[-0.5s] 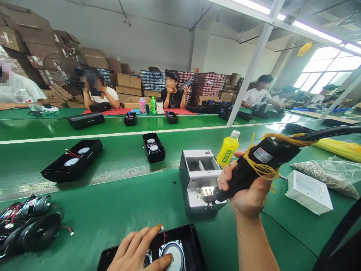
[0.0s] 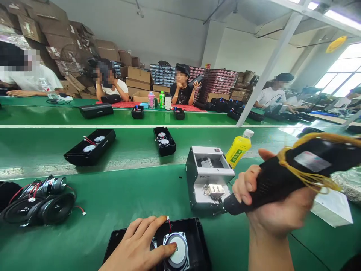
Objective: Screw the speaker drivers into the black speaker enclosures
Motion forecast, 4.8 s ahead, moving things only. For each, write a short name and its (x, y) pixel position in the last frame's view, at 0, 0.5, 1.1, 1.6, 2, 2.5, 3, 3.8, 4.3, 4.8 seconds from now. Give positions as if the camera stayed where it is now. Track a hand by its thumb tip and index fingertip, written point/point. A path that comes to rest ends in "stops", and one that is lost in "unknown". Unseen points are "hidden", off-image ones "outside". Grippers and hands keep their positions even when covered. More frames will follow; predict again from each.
black electric screwdriver with yellow cord: (290, 173) (249, 240) (224, 235) (220, 246) (215, 253) (224, 256) (278, 180) (267, 173) (237, 236) (193, 256)
black speaker enclosure: (161, 247) (164, 257) (167, 259) (167, 258) (166, 260) (165, 258) (161, 259) (161, 259) (167, 255) (166, 258)
left hand: (150, 251)/(174, 246) outside/(179, 254) outside/(177, 255) outside/(176, 257) outside/(177, 256) outside/(177, 257) outside/(177, 251) outside/(177, 250) outside/(173, 251) outside/(171, 249)
right hand: (330, 181)/(260, 151) (244, 258)/(244, 264) (217, 234)/outside (213, 224)/outside (204, 229)/outside (210, 226)/outside (314, 176)/(271, 148) (298, 176)/(252, 150) (264, 223)/(261, 239) (185, 262)/outside

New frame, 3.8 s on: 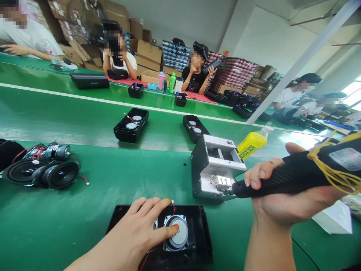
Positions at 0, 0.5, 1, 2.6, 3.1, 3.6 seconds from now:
black electric screwdriver with yellow cord: (305, 172) (258, 231) (212, 244) hidden hidden (308, 183)
black speaker enclosure: (161, 236) (168, 233) (167, 236) (165, 232) (165, 236) (160, 238)
left hand: (148, 264)/(178, 230) outside/(175, 231) (157, 267)/(173, 229) (156, 270)/(170, 231) outside/(171, 234) (133, 270)/(154, 221)
right hand: (360, 180)/(286, 144) (304, 225)/(290, 239) (205, 250)/outside unknown

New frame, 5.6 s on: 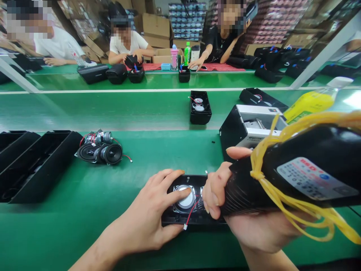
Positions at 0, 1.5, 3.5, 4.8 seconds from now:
black electric screwdriver with yellow cord: (293, 172) (293, 219) (233, 199) (169, 212)
black speaker enclosure: (197, 201) (194, 202) (195, 204) (182, 205)
left hand: (174, 221)/(191, 197) (176, 221)/(192, 198) (174, 234)/(182, 198) (176, 235)/(183, 199)
right hand: (308, 193)/(232, 153) (279, 216)/(218, 171) (222, 212)/(245, 219) (175, 189)/(156, 216)

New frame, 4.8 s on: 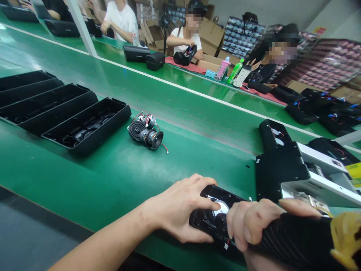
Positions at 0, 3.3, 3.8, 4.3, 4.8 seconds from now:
black speaker enclosure: (226, 220) (219, 106) stops
black speaker enclosure: (89, 125) (76, 118) hidden hidden hidden
speaker driver with red wire: (155, 139) (155, 139) (155, 139) (155, 138) (177, 145)
left hand: (212, 246)/(223, 214) (89, 141)/(83, 137) unknown

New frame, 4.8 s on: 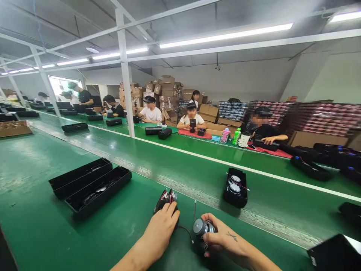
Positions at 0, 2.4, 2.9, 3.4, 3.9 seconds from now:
speaker driver with red wire: (202, 233) outside outside outside outside
speaker driver with red wire: (168, 207) outside outside outside outside
left hand: (173, 230)/(180, 215) outside outside outside outside
right hand: (205, 241)/(199, 225) outside outside outside outside

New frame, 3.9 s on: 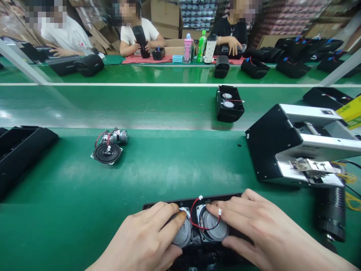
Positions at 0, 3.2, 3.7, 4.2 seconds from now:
black electric screwdriver with yellow cord: (331, 211) outside outside outside
black speaker enclosure: (196, 232) hidden (219, 212) (227, 217)

